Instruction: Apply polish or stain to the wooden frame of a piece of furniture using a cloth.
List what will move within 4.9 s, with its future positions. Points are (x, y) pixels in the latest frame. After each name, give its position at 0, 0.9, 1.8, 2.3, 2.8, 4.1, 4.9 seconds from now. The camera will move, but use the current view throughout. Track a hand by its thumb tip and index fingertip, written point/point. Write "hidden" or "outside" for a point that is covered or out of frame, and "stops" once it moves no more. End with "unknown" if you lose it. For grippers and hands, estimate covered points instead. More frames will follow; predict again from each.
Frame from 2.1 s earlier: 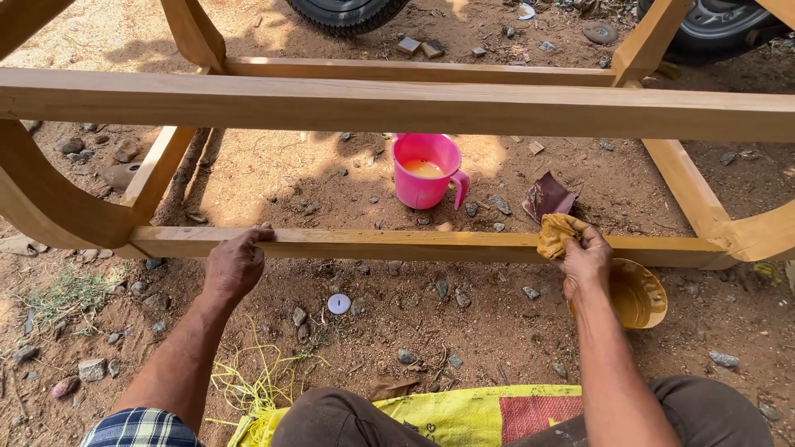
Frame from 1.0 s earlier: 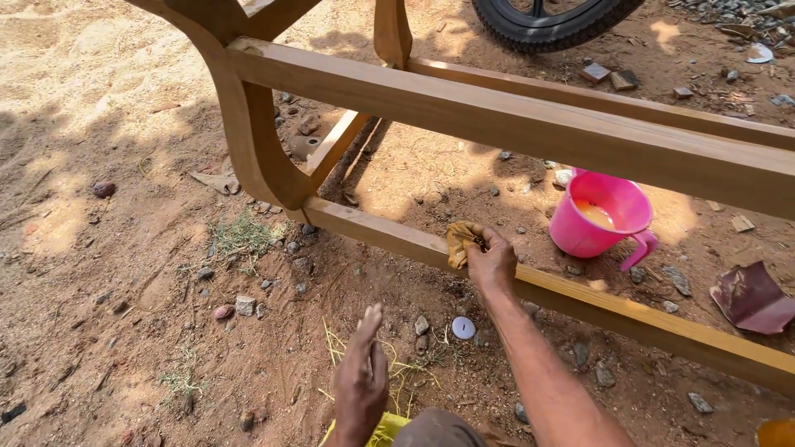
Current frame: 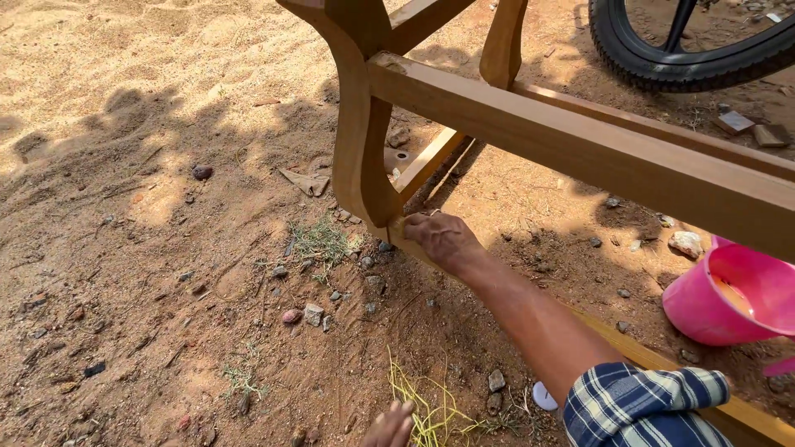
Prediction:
yellow-brown stained cloth: (404, 226) (412, 200) (480, 264) (396, 216) (526, 288) (418, 212) (631, 307)
right hand: (429, 224)/(408, 228) (419, 211)/(404, 216) (488, 269)/(471, 271) (406, 222)/(395, 225) (553, 299)/(517, 302) (424, 205)/(430, 197) (632, 299)/(628, 289)

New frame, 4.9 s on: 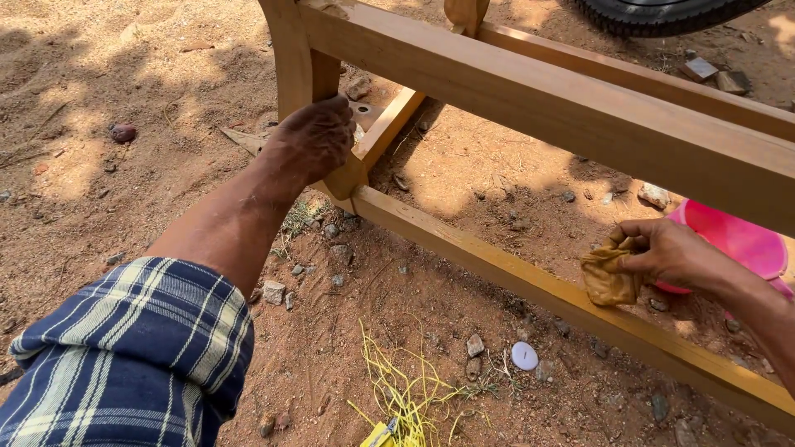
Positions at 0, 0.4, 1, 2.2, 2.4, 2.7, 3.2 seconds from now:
yellow-brown stained cloth: (610, 273) (438, 167) (366, 183) (614, 280) (526, 254) (603, 302) (450, 225)
left hand: (324, 140)/(328, 131) (324, 140)/(327, 135) (302, 134)/(317, 129) (313, 136)/(322, 136) (312, 137)/(319, 137) (303, 139)/(319, 134) (297, 144)/(311, 136)
right hand: (611, 265)/(607, 255) (443, 163)/(438, 146) (370, 190)/(362, 195) (631, 292)/(608, 293) (538, 255)/(521, 263) (610, 308)/(612, 320) (462, 225)/(450, 236)

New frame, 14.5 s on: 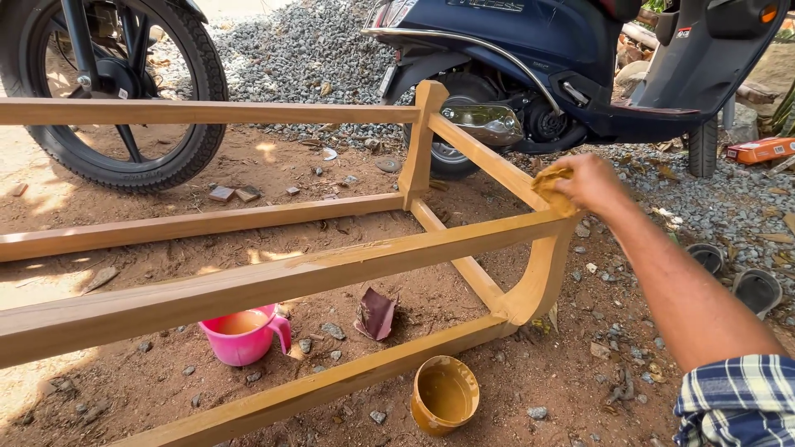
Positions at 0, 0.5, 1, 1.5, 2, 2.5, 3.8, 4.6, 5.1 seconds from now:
yellow-brown stained cloth: (554, 190) (547, 196) (456, 224) (270, 269) (276, 255) (82, 335) hidden outside outside
right hand: (546, 188)/(546, 174) (548, 199)/(541, 188) (452, 222)/(444, 211) (263, 274)/(258, 262) (276, 259)/(260, 236) (74, 357)/(52, 339) unknown

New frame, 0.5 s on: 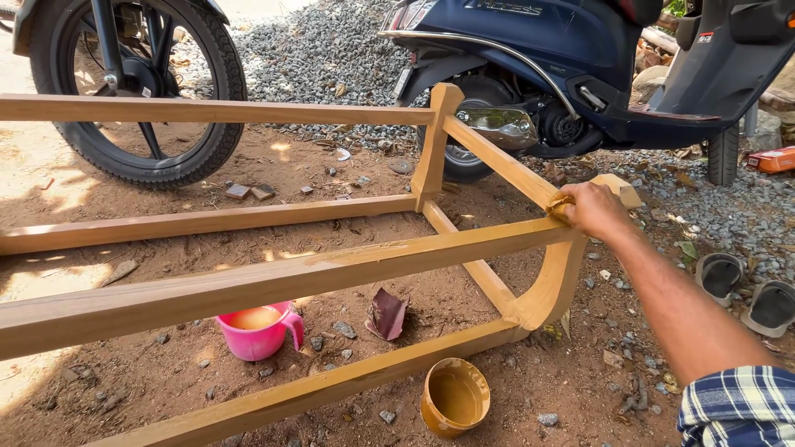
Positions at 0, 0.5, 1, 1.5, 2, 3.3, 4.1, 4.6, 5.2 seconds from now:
yellow-brown stained cloth: (560, 206) (469, 231) (286, 270) (293, 257) (103, 330) hidden outside outside (122, 272)
right hand: (562, 209)/(555, 198) (465, 229)/(457, 219) (279, 276)/(274, 264) (293, 261)/(277, 238) (95, 350)/(75, 332) unknown

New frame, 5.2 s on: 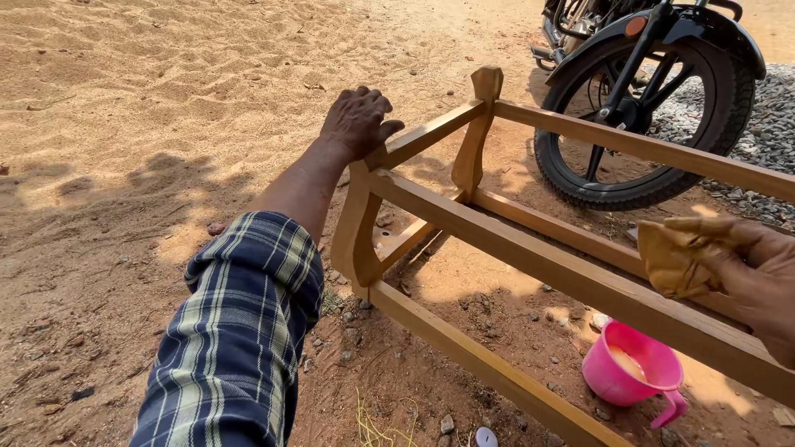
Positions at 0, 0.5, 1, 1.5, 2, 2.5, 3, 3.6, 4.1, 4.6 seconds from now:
yellow-brown stained cloth: (677, 257) (440, 165) (390, 150) (368, 172) (372, 170) (375, 168) (401, 184) (437, 207) (400, 190) (572, 274)
left hand: (406, 127)/(388, 115) (398, 103)/(391, 112) (373, 86)/(377, 97) (374, 86)/(377, 101) stops
right hand: (689, 247)/(670, 234) (448, 152)/(448, 146) (395, 139)/(396, 132) (369, 178)/(361, 181) (395, 173)/(383, 174) (379, 177)/(371, 177) (378, 177)/(369, 180) (443, 212)/(432, 215) (410, 193)/(391, 198) (603, 296)/(569, 292)

